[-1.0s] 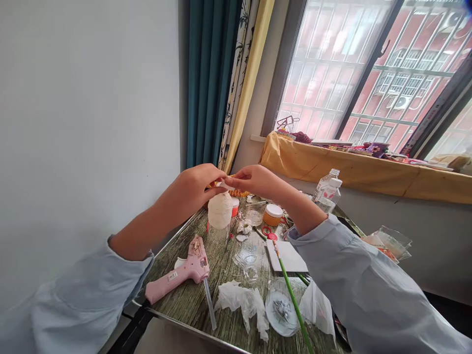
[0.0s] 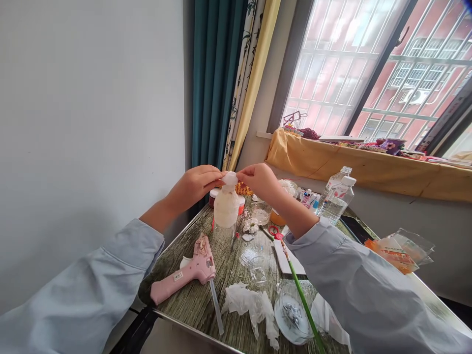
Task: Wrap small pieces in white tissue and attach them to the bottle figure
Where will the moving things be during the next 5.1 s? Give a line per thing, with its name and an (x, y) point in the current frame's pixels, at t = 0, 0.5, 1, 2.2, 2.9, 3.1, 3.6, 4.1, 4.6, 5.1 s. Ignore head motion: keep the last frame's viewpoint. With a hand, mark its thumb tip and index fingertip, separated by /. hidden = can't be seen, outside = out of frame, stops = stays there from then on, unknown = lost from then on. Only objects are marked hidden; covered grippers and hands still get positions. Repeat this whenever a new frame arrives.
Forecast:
left hand: (225, 182)/(227, 180) (223, 187)/(225, 179) (223, 182)/(223, 179) (227, 189)/(228, 180) (228, 189)/(227, 181) (229, 189)/(229, 178) (227, 178)/(227, 178) (236, 174)/(226, 177) (234, 173)/(226, 176) (213, 157)/(211, 171)
right hand: (232, 176)/(238, 182) (232, 178)/(238, 184) (231, 179)/(237, 183) (232, 178)/(234, 179) (230, 178)/(232, 180) (231, 175)/(232, 179) (230, 175)/(234, 177) (228, 176)/(232, 176) (228, 176)/(232, 177) (252, 159)/(258, 168)

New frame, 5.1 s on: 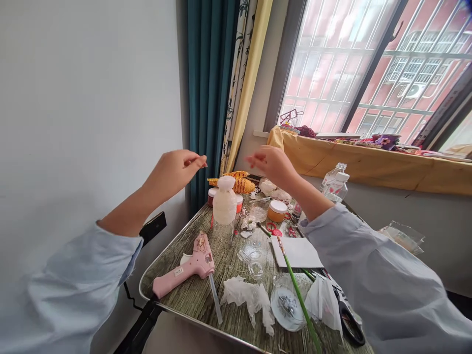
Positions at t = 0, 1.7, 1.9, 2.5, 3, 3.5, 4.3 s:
torn white tissue: (323, 303) outside outside outside (373, 303) stops
right hand: (246, 159)/(252, 167) outside outside outside (417, 330)/(401, 329) (419, 329)/(407, 329) (415, 327)/(407, 330)

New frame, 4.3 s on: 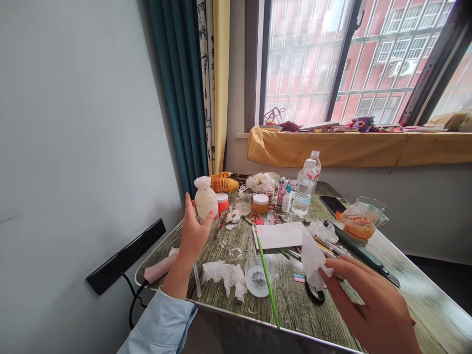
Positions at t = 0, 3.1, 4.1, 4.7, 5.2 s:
torn white tissue: (313, 260) (293, 290) hidden hidden (235, 254)
right hand: (328, 270)/(324, 273) (309, 289)/(297, 290) (294, 286)/(277, 297) (305, 279)/(289, 304) (293, 263)/(286, 250)

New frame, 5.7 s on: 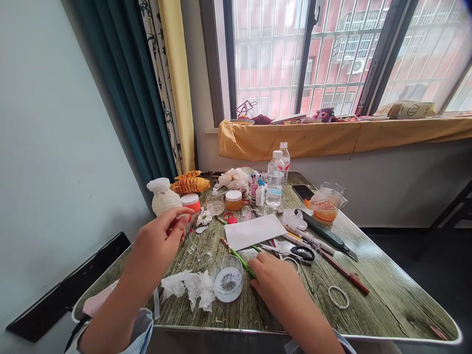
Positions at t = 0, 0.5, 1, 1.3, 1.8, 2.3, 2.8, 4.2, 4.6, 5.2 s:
torn white tissue: (199, 237) (203, 218) stops
green paintbrush: (240, 260) (242, 254) (246, 242) (227, 243) (215, 246) (218, 247) (220, 253) stops
small clear round dish: (229, 280) (229, 280) (224, 266) (221, 253) (214, 247) (219, 242) (211, 245) stops
folded white tissue sheet: (254, 231) (254, 231) (254, 231) (254, 231) (254, 231) (254, 231) (254, 231) (263, 279) (254, 286) (302, 261)
left hand: (189, 215)/(192, 221) (208, 224)/(206, 209) (226, 265)/(223, 230) (224, 251)/(214, 222) (210, 250)/(211, 222) (212, 247)/(216, 230) (212, 248)/(210, 230) unknown
right hand: (261, 278)/(253, 276) (269, 268)/(254, 267) (267, 260)/(250, 253) (241, 255)/(227, 254) (225, 258)/(214, 253) (231, 252)/(224, 247) (258, 261)/(254, 254) (284, 265)/(275, 256) (273, 297)/(262, 297) (314, 240)/(311, 246)

